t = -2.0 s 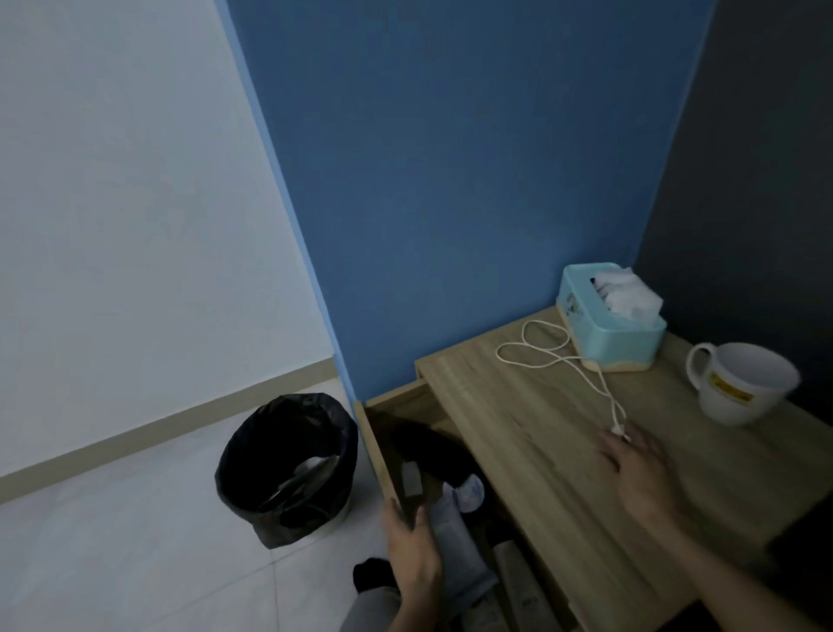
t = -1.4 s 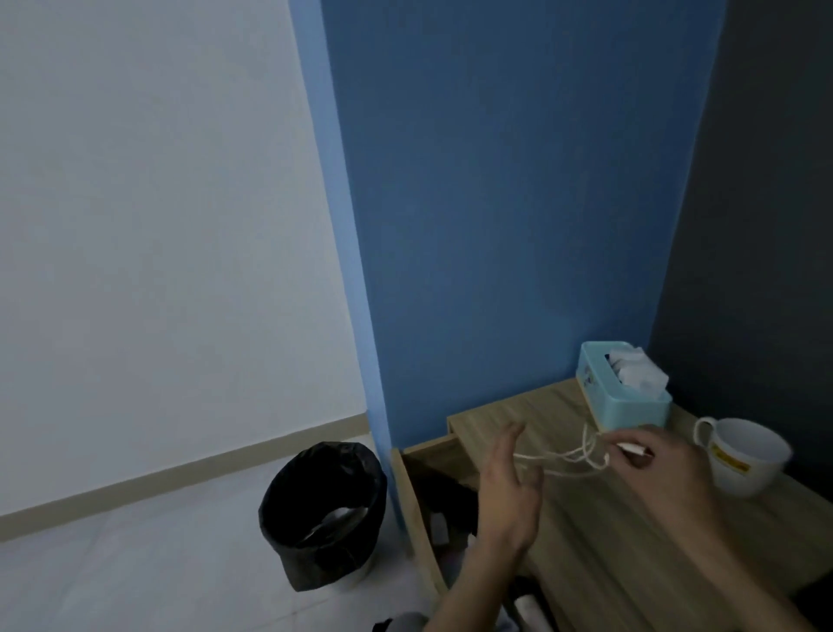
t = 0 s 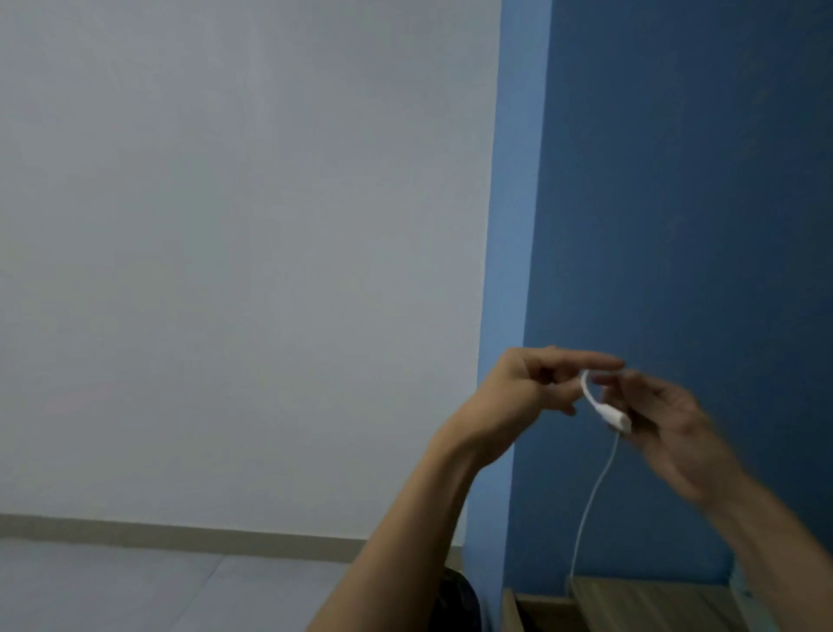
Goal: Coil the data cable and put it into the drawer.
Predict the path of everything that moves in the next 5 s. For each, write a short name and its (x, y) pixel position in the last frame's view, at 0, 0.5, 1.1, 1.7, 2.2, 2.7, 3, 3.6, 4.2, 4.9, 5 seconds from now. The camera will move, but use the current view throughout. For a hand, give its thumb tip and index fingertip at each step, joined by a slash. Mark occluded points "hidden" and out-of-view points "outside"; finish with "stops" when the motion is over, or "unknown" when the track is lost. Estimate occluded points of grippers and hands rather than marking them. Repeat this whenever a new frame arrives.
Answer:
white data cable: (612, 437) (670, 388) (682, 318) (731, 271) (608, 331) (597, 324) (592, 311) (601, 336) (644, 300) (579, 293) (583, 301)
left hand: (579, 382)/(602, 359) (585, 323)/(638, 345) (627, 280)/(679, 320) (716, 292)/(785, 293) (661, 280)/(719, 212) (615, 257)/(627, 216) (606, 295)/(653, 224) (592, 296)/(656, 260) (683, 317)/(716, 336) (590, 324)/(646, 257) (579, 333)/(640, 275)
right hand: (642, 386)/(595, 381) (645, 301)/(614, 325) (659, 273)/(666, 299) (683, 205)/(693, 235) (628, 342)/(622, 338) (605, 344)/(593, 368) (613, 353)/(603, 379) (620, 370)/(638, 395) (682, 227)/(685, 247) (593, 359)/(610, 391) (590, 367)/(614, 399)

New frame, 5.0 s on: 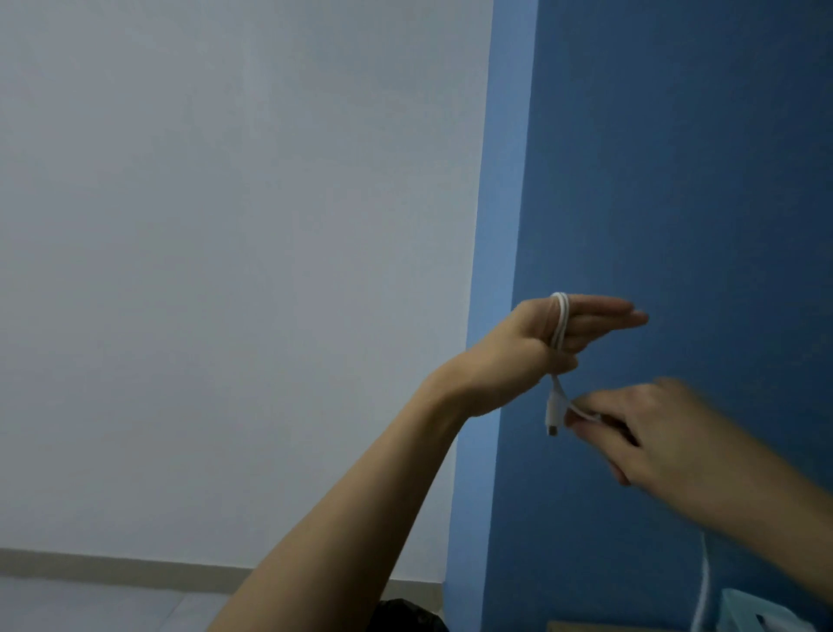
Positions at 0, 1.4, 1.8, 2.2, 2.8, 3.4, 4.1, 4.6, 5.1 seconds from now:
white data cable: (560, 336) (526, 334) (522, 351) (596, 379) (563, 345) (490, 348) (533, 364) (500, 346) (559, 382)
left hand: (552, 373)/(613, 315) (557, 346)/(589, 320) (531, 364)/(562, 362) (617, 404)/(685, 385) (586, 355)/(626, 307) (506, 365)/(535, 345) (559, 379)/(599, 347) (523, 362)/(557, 336) (586, 388)/(603, 410)
right hand: (561, 412)/(586, 448) (552, 409)/(539, 436) (613, 418)/(593, 425) (627, 287)/(604, 301) (551, 407)/(568, 451) (536, 469)/(570, 483) (541, 356)/(550, 387) (534, 430)/(544, 462) (589, 317)/(579, 316)

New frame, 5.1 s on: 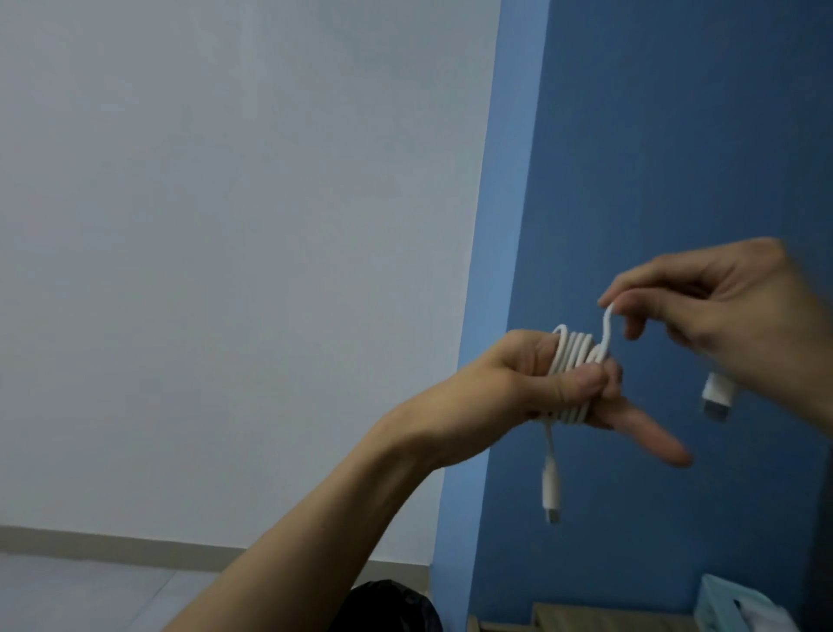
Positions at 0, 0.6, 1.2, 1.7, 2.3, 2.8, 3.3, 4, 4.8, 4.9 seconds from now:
white data cable: (574, 365) (541, 326) (558, 333) (571, 359) (562, 365) (589, 354) (609, 350) (607, 348) (593, 365) (600, 370)
left hand: (601, 372)/(620, 393) (576, 316)/(611, 283) (591, 334)/(605, 358) (604, 378)/(605, 398) (547, 289)/(604, 371) (590, 320)/(592, 343) (579, 354)/(576, 350) (596, 384)/(595, 383) (591, 364)/(575, 379) (607, 368)/(574, 392)
right hand: (608, 299)/(597, 299) (566, 384)/(557, 411) (657, 342)/(594, 294) (606, 357)/(552, 343) (594, 344)/(558, 339) (610, 328)/(589, 365) (645, 308)/(606, 361) (646, 307)/(591, 362) (639, 337)/(611, 383) (648, 336)/(619, 378)

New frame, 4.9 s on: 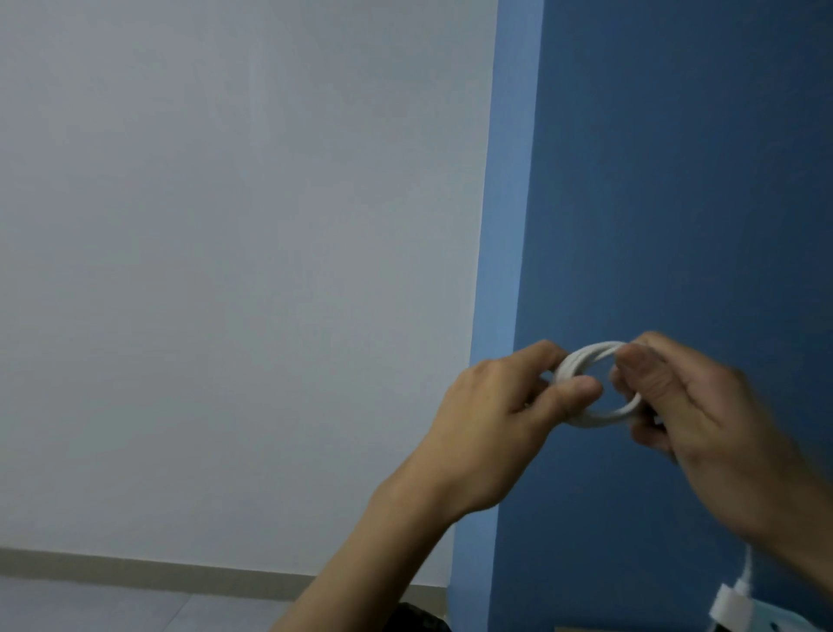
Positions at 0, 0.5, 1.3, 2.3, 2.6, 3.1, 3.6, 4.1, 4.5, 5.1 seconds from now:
white data cable: (599, 382) (592, 406) (561, 369) (572, 372) (586, 367) (474, 351) (545, 383) (560, 401) (577, 408) (501, 357)
left hand: (606, 379)/(575, 405) (599, 351)/(611, 373) (543, 329)/(579, 329) (553, 377)/(566, 347) (567, 373)/(585, 349) (448, 314)/(472, 311) (529, 343)/(545, 346) (556, 356)/(561, 369) (596, 367)/(565, 383) (491, 310)/(505, 338)
right hand: (642, 346)/(620, 389) (630, 360)/(617, 409) (715, 385)/(692, 402) (535, 383)/(578, 390) (527, 365)/(544, 367) (655, 427)/(610, 430) (603, 381)/(572, 378) (547, 399)/(558, 394) (543, 390)/(548, 393) (625, 443)/(566, 413)

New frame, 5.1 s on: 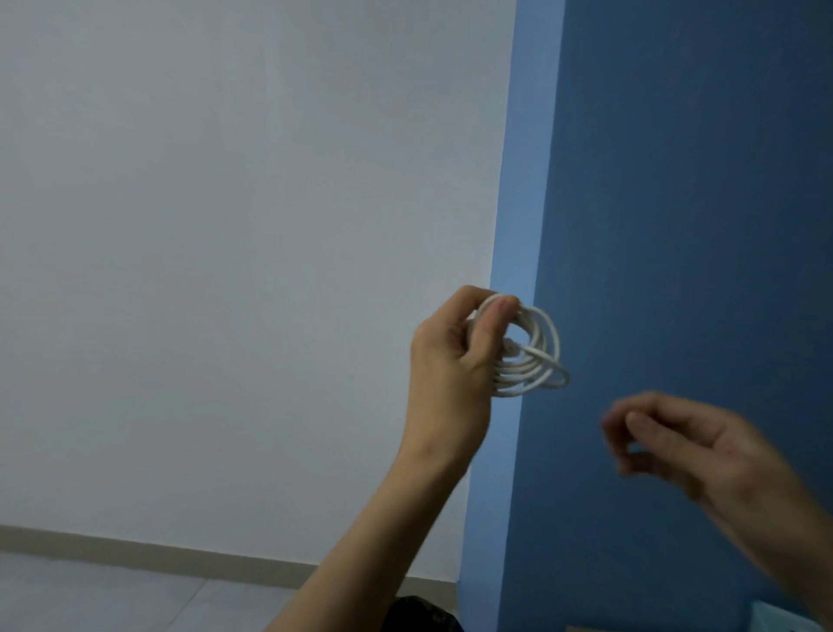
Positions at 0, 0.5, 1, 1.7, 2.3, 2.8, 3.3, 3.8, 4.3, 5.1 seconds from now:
white data cable: (523, 349) (587, 392) (583, 389) (591, 425) (608, 392) (576, 405) (525, 405) (560, 448) (570, 430) (608, 439)
left hand: (513, 302)/(528, 330) (569, 328)/(583, 364) (566, 325)/(584, 358) (586, 373)/(589, 404) (529, 433)/(572, 428) (584, 400)/(599, 342) (498, 388)/(520, 387) (554, 411)/(558, 431) (563, 395)/(556, 415) (588, 378)/(583, 432)
right hand: (656, 439)/(589, 408) (595, 406)/(545, 369) (594, 432)/(553, 383) (647, 434)/(577, 426) (630, 367)/(640, 417) (588, 385)/(613, 427) (607, 399)/(576, 413) (669, 404)/(617, 388) (726, 355)/(652, 372) (606, 434)/(590, 368)

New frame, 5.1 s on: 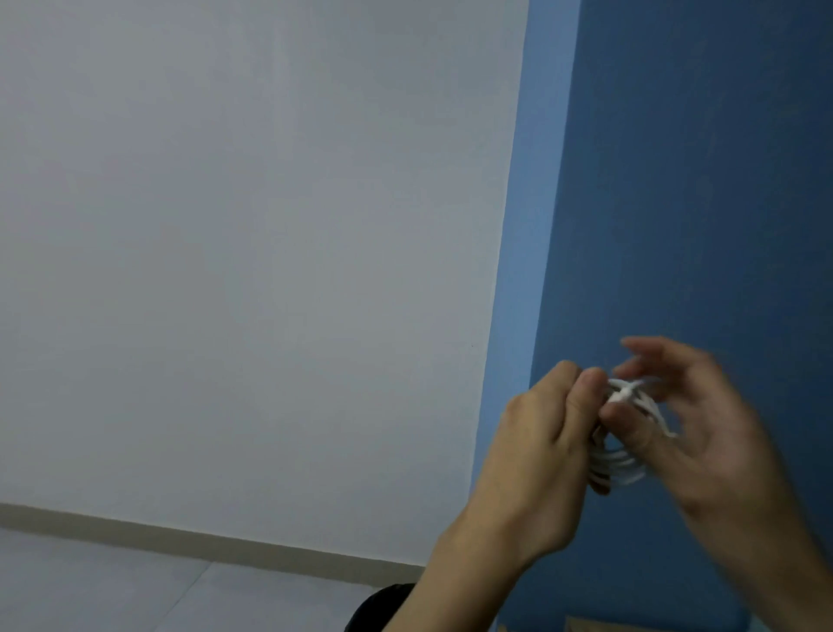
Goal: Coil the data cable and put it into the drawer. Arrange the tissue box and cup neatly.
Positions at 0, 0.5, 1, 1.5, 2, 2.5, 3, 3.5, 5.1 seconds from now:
white data cable: (627, 430) (627, 435) (617, 441) (613, 446) (593, 438) (582, 452) (612, 495) outside outside
left hand: (607, 368)/(598, 423) (614, 420)/(624, 426) (629, 416)/(611, 420) (595, 414)/(591, 416) (582, 403)/(583, 417) (580, 414)/(575, 429) (590, 457)/(616, 464) (611, 585)/(647, 618) outside
right hand: (629, 423)/(610, 357) (596, 418)/(598, 392) (594, 442)/(607, 409) (646, 422)/(571, 432) (617, 427)/(617, 449) (629, 458)/(587, 432) (663, 493)/(611, 460) (655, 624)/(645, 616) outside

